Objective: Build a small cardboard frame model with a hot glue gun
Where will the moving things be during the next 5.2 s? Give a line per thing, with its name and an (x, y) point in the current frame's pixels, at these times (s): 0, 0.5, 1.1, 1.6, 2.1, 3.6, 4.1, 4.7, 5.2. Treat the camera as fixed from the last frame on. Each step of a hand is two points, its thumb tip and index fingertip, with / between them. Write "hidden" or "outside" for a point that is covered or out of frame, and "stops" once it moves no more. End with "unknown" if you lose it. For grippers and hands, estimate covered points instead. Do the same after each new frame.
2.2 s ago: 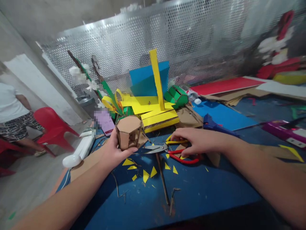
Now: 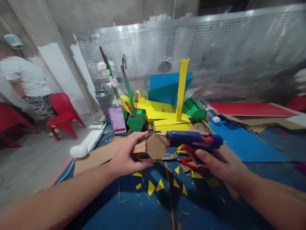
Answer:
blue hot glue gun: (194, 141) (200, 140) (198, 139) (199, 137) (202, 134) (208, 137) (211, 138) (207, 139) (207, 138)
left hand: (151, 163)/(149, 133) (151, 167)/(149, 134) (152, 167)/(151, 134) (152, 165)/(151, 134) (152, 166)/(149, 134) (151, 168)/(147, 134) (152, 169)/(149, 135) stops
right hand: (192, 149)/(185, 135) (191, 155)/(184, 139) (191, 154)/(185, 147) (193, 153)/(187, 151) (191, 149)/(190, 150) (194, 150)/(197, 152) (198, 154)/(197, 151) (195, 158)/(191, 137) (194, 157)/(189, 137)

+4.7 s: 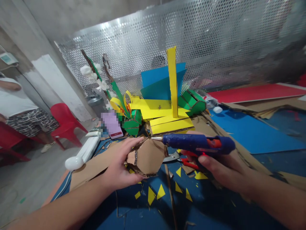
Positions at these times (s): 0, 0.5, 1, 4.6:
brown octagonal cardboard model: (148, 157) (148, 157) (149, 158) (148, 163)
blue hot glue gun: (198, 144) (198, 144) (196, 146) (193, 138)
left hand: (149, 178)/(143, 140) (149, 179)/(143, 140) (149, 178)/(143, 142) (147, 184)/(142, 143)
right hand: (194, 161)/(187, 138) (193, 160)/(184, 137) (190, 162)/(182, 143) (197, 146)/(186, 148)

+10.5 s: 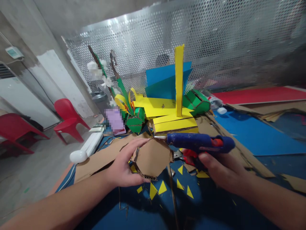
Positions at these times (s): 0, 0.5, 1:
right hand: (195, 155)/(185, 151) (195, 149)/(183, 152) (200, 151)/(187, 152)

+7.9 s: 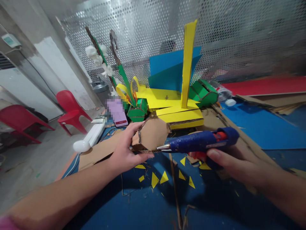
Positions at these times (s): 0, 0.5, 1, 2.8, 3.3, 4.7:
blue hot glue gun: (203, 141) (208, 139) (201, 142) (202, 147) (200, 143) (196, 143)
right hand: (201, 150)/(191, 147) (206, 146)/(198, 147) (199, 153)/(185, 148) (191, 160)/(185, 147) (189, 158)/(182, 151) (193, 155)/(178, 156)

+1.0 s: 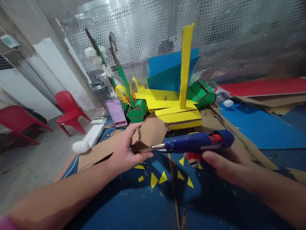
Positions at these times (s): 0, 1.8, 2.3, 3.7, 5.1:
right hand: (197, 153)/(184, 148) (189, 160)/(184, 147) (187, 157)/(180, 151) (191, 155)/(176, 156) (191, 154)/(177, 154)

